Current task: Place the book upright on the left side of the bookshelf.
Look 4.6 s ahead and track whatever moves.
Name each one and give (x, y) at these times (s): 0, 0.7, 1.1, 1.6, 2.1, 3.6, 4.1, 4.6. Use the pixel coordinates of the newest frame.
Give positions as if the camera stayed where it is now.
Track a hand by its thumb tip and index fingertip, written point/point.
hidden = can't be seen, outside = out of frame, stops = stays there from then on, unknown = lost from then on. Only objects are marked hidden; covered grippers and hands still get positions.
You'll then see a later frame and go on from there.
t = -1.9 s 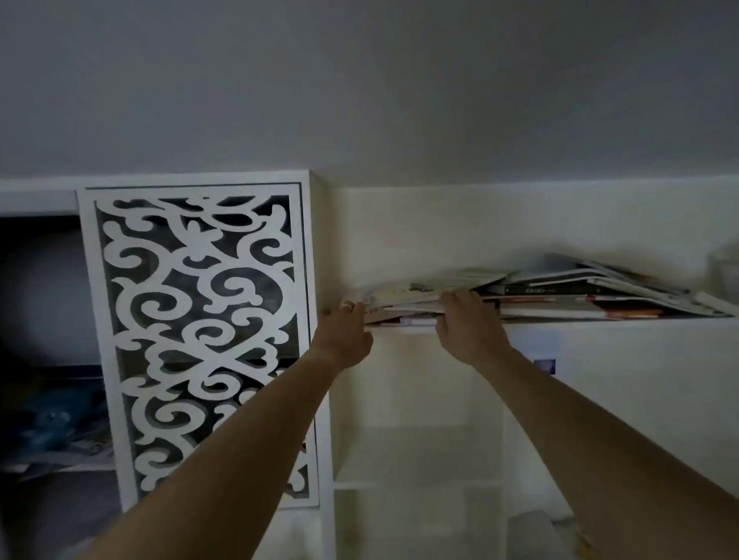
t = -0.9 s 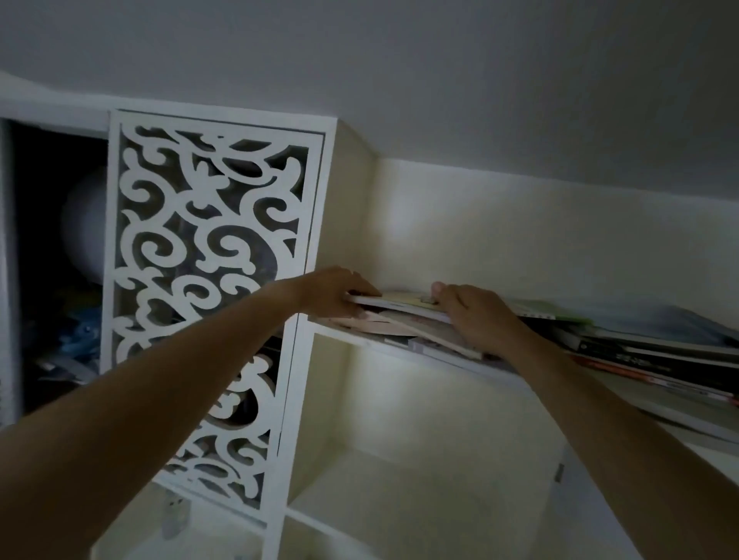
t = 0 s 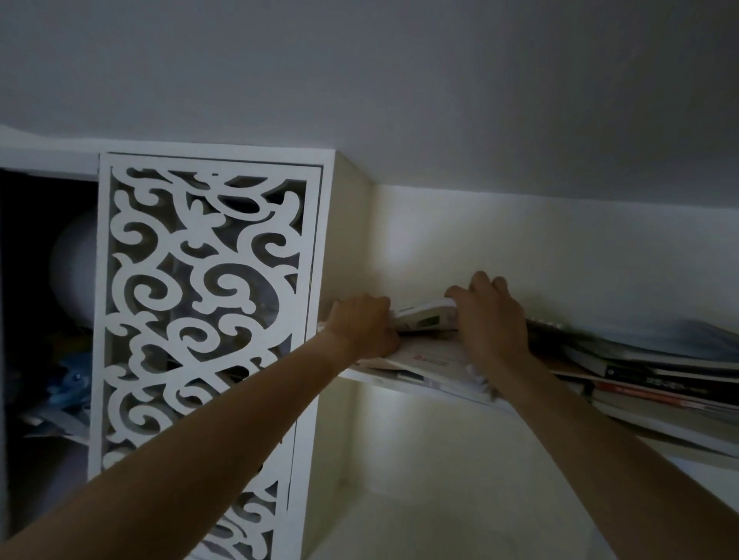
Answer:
pale yellow book with small colorful pictures: (425, 313) (395, 261) (362, 247) (351, 248) (353, 245) (354, 255) (366, 263) (351, 257)
small green and white book: (540, 328) (503, 278) (470, 328) (503, 341) stops
peach book bunched with a small red and white book: (365, 361) (365, 361) (365, 361) (365, 361) (365, 361) (368, 352) (387, 361) (379, 351)
floppy beige book: (433, 361) (433, 361) (433, 361) (464, 350) (408, 378) (521, 368) stops
left hand: (393, 328)/(381, 314) (380, 283)/(373, 279) (355, 271)/(342, 238) (345, 282)/(345, 238) (342, 283)/(331, 253) (337, 275)/(336, 248) (353, 299)/(343, 273) (345, 295)/(331, 267)
right hand: (471, 310)/(453, 294) (529, 309)/(530, 299) (485, 339)/(483, 326) (382, 356)/(378, 340) (345, 388)/(364, 343) (395, 360)/(396, 338) (389, 376)/(406, 338) (381, 361)/(398, 327)

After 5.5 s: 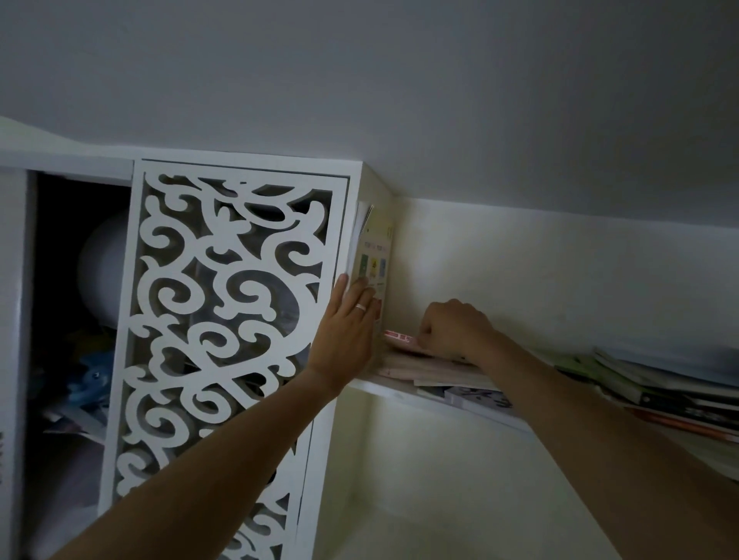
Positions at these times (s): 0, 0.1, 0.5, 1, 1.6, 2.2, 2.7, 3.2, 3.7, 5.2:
pale yellow book with small colorful pictures: (372, 271) (372, 272) (371, 271) (373, 267) (371, 270) (373, 267) (357, 260) stops
small green and white book: (560, 363) (560, 363) (560, 363) (560, 363) (560, 363) (560, 363) (560, 363) (560, 363) (485, 353) (393, 297)
peach book bunched with a small red and white book: (406, 344) (407, 336) (393, 332) (403, 353) (399, 349) (439, 285) (380, 269) (382, 279) (383, 269) (370, 258)
floppy beige book: (554, 391) (554, 391) (554, 391) (554, 391) (554, 391) (554, 391) (554, 391) (554, 391) (554, 391) (498, 399)
left hand: (369, 318)/(371, 298) (375, 320)/(371, 300) (389, 323)/(375, 313) (372, 327)/(375, 307) (371, 320)/(377, 298) (380, 312)/(381, 302) (372, 314)/(360, 273) (376, 322)/(378, 278) (384, 326)/(385, 287) (387, 327)/(390, 289)
right hand: (418, 337)/(429, 338) (414, 329)/(432, 337) (413, 344)/(415, 332) (416, 360)/(430, 343) (417, 355)/(423, 339) (447, 269)/(454, 284) (370, 289)/(362, 300) (427, 368)/(427, 348) (484, 360)/(491, 357) (423, 379)/(427, 366)

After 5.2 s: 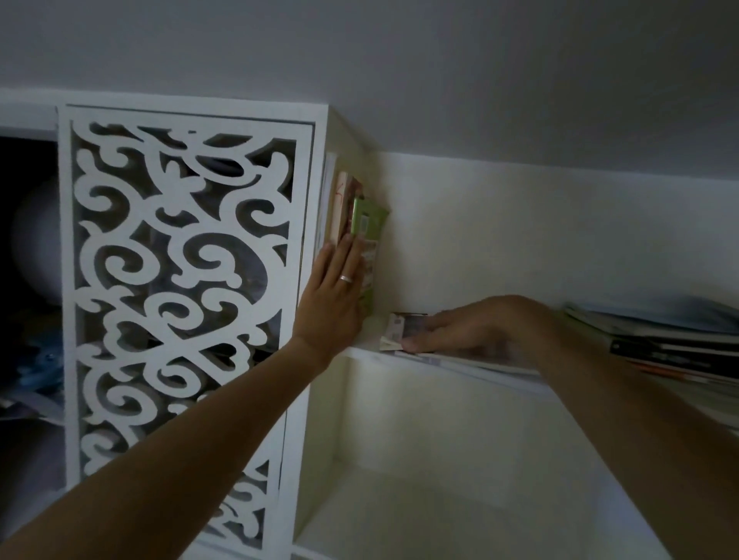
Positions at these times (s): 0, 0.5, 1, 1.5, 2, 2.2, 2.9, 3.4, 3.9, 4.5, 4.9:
small green and white book: (367, 248) (379, 240) (353, 198) (351, 203) (338, 190) (321, 168) hidden hidden hidden hidden hidden
floppy beige book: (479, 354) (450, 328) (366, 280) (366, 276) (390, 242) (364, 214) (370, 238) (371, 236) (372, 235) (359, 214) (357, 218)
magazine with dark blue cover picture: (404, 333) (404, 333) (404, 333) (404, 333) (404, 333) (404, 333) (404, 333) (456, 327) (442, 297) (365, 234) (368, 235)
left hand: (363, 290)/(365, 249) (366, 292)/(362, 249) (383, 305)/(367, 256) (373, 296)/(366, 254) (366, 288)/(365, 249) (369, 289)/(360, 243) (368, 290)/(377, 258) (369, 286)/(372, 262) (366, 289)/(377, 261) (381, 286)/(376, 248) (373, 293)/(374, 266)
right hand: (401, 340)/(405, 327) (402, 301)/(426, 312) (426, 210)/(384, 247) (356, 349)/(365, 268) (375, 245)/(384, 230) (358, 235)/(350, 239) (420, 353)/(426, 327) (471, 361)/(455, 332) (472, 308)/(472, 301) (368, 257)/(364, 251) (394, 293)/(385, 306)

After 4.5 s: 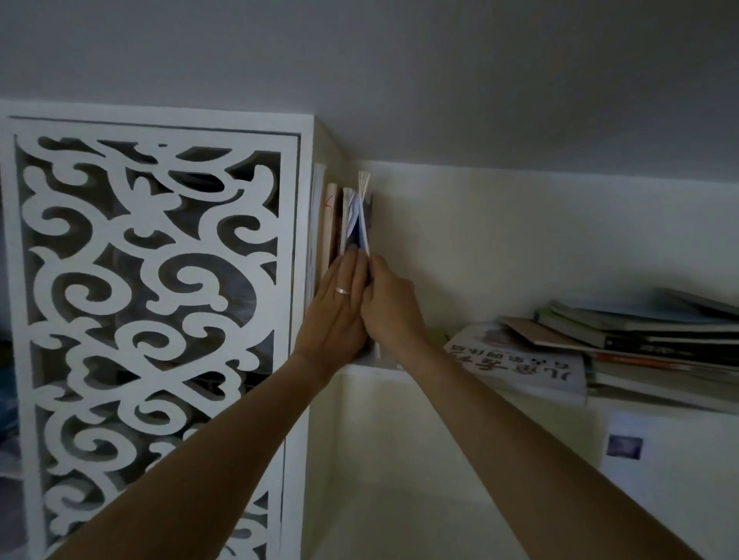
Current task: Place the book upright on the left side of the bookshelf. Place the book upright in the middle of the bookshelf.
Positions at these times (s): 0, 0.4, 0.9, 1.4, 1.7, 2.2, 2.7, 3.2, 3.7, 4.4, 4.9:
floppy beige book: (349, 225) (347, 318) stops
magazine with dark blue cover picture: (365, 248) (365, 248) (375, 248) (388, 251) (377, 252) (362, 242) (350, 252) stops
thin brown book: (552, 335) (552, 335) (558, 335) (517, 274) (475, 264) (411, 268) (379, 261) (372, 254) stops
white book with tongue picture and Chinese title: (517, 360) (517, 360) (517, 360) (517, 360) (517, 360) (517, 360) (517, 360) (567, 350) (462, 268) (418, 249) (396, 267)
left hand: (375, 298)/(368, 260) (368, 305)/(366, 278) (383, 307)/(380, 297) (383, 281)/(377, 255) (367, 315)/(372, 259) (363, 304)/(370, 299) (410, 334)/(414, 321) (508, 345)/(496, 328) (412, 212)/(402, 216) (403, 255)/(372, 207) (394, 268)/(378, 241)
right hand: (363, 270)/(357, 263) (391, 305)/(381, 319) (567, 358)/(531, 331) (510, 264)/(516, 281) (472, 198)/(467, 223) (423, 193)/(419, 221) (385, 309)/(363, 268) (485, 290)/(482, 308) (472, 307)/(463, 269) (398, 312)/(402, 319) (394, 344)/(391, 313)

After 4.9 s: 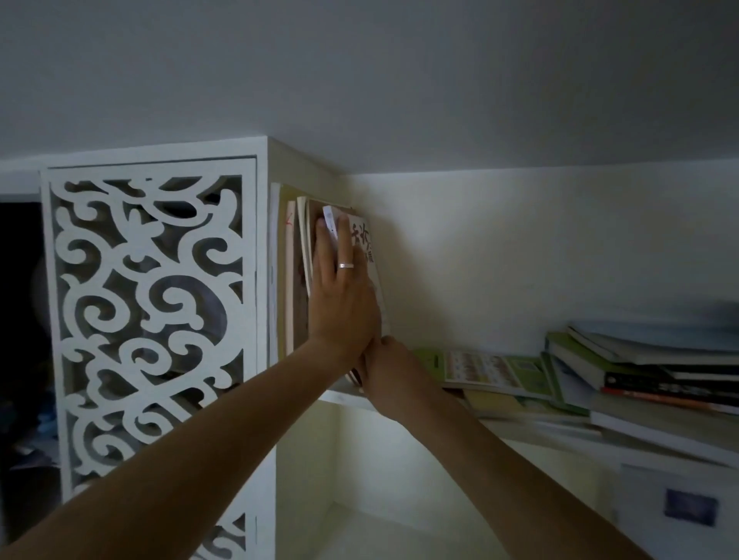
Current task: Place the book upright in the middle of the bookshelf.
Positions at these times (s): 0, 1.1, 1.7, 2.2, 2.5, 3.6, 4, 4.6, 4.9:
white book with tongue picture and Chinese title: (356, 283) (348, 303) stops
thin book with orange and white spine: hidden outside outside outside outside (629, 235) (423, 279) (352, 233) (363, 238)
cream book with red spine lettering: hidden outside outside outside outside outside (466, 294) (375, 264) (378, 274)
left hand: (370, 284)/(355, 256) outside/(703, 317) outside outside outside (596, 230)/(585, 249) (396, 230)/(433, 273) (369, 260)/(349, 236) (363, 251)/(357, 251)
right hand: (366, 366)/(368, 332) (720, 325)/(713, 336) outside outside outside outside (467, 326)/(460, 293) (353, 344)/(378, 298) (353, 344)/(388, 288)

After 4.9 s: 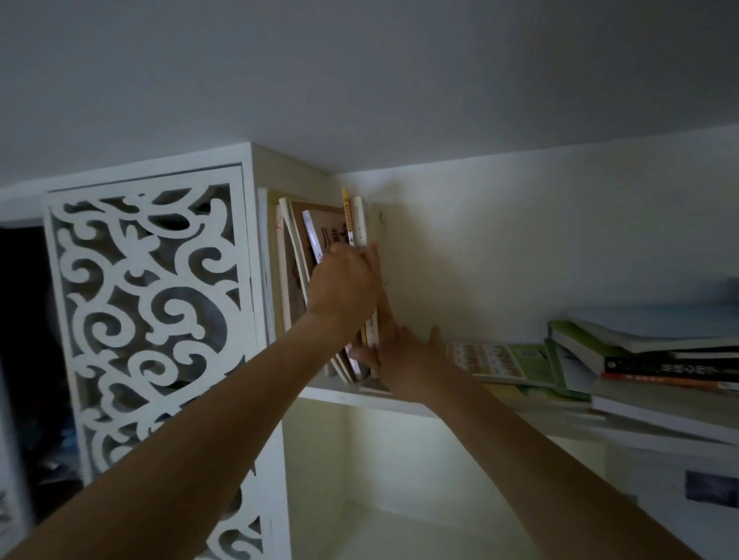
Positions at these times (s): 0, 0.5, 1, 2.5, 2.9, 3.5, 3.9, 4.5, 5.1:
thin book with orange and white spine: (351, 237) (312, 225) hidden (320, 236) stops
light blue book: (658, 323) (658, 323) (687, 331) (656, 281) (444, 252) (375, 264) (370, 262) (368, 269) (368, 259)
left hand: (354, 250)/(349, 250) (347, 280)/(343, 261) (672, 281)/(671, 274) (639, 278)/(586, 284) (443, 244)/(421, 256) (385, 264)/(362, 269) (420, 269)/(395, 222) (381, 295)/(386, 273) (441, 285)/(424, 290)
right hand: (351, 342)/(383, 285) (353, 361)/(386, 344) (684, 325)/(721, 310) (692, 306)/(690, 229) (461, 336)/(471, 276) (381, 332)/(384, 322) (368, 350)/(387, 311) (375, 367)/(397, 344) (469, 327)/(477, 317)

